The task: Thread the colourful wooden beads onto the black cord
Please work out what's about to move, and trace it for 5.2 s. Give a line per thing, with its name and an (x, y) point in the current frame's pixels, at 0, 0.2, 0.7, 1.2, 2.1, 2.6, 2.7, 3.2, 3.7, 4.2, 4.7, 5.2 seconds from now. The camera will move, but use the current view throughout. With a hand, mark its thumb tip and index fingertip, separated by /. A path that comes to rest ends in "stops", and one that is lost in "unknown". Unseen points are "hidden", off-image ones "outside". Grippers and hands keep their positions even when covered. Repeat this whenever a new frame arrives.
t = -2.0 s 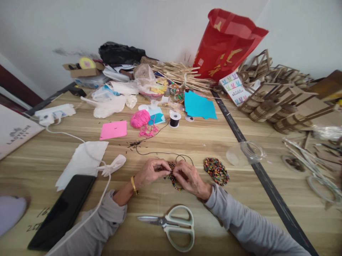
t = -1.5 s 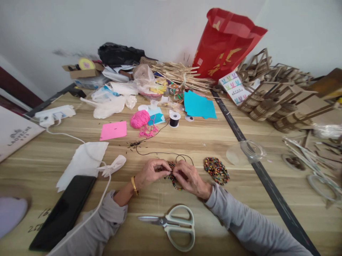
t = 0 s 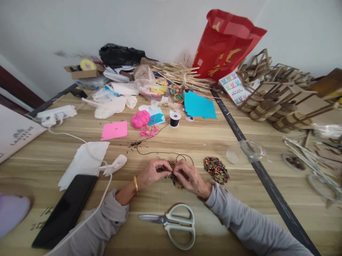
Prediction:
right hand: (175, 173)/(175, 175) (176, 173)/(175, 175) (175, 172)/(175, 175) (176, 172)/(175, 175) (173, 177)/(174, 177) (173, 177)/(173, 177) (174, 178)/(175, 178) (189, 162)/(185, 171) (177, 167)/(178, 164) (170, 175)/(171, 173) (171, 172)/(171, 174) (171, 173)/(170, 173)

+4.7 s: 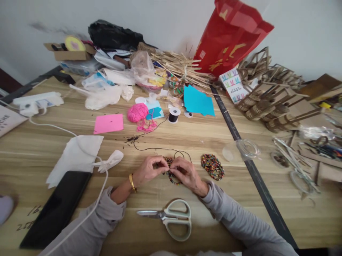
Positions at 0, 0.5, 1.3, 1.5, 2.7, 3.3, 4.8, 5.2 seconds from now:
left hand: (169, 169)/(167, 171) (169, 169)/(167, 171) (165, 175)/(165, 176) (165, 174)/(165, 175) (166, 165)/(166, 165) (170, 168)/(169, 167) stops

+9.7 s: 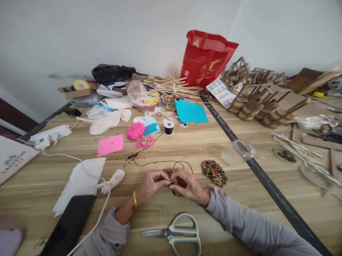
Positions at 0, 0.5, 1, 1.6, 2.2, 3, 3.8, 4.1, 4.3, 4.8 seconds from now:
right hand: (170, 187)/(171, 184) (172, 186)/(175, 188) (171, 184)/(171, 184) (171, 182)/(171, 183) stops

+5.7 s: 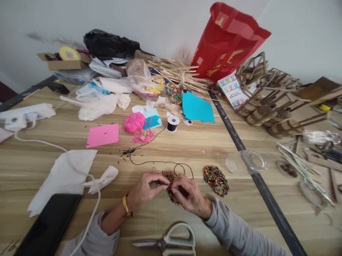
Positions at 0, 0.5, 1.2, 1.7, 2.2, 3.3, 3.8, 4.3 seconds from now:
left hand: (167, 186)/(170, 187) (168, 186)/(169, 187) (168, 187)/(169, 189) (168, 189)/(170, 189) (168, 189)/(170, 190) (169, 189)/(167, 189) (169, 191)/(168, 190) (171, 192)/(168, 193)
right hand: (174, 189)/(172, 193) (174, 190)/(172, 192) (173, 190)/(172, 194) (173, 191)/(173, 195) (173, 191)/(172, 195) (171, 193)/(172, 193) (170, 194)/(173, 192) (169, 196)/(170, 195)

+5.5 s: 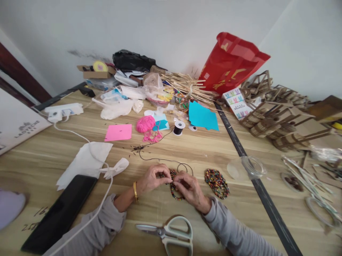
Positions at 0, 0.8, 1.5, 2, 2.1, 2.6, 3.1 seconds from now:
left hand: (173, 181)/(170, 182) (158, 170)/(160, 171) (162, 173)/(162, 176) (163, 177)/(165, 180) (164, 177)/(165, 180) (161, 175)/(163, 179) (159, 177)/(162, 180)

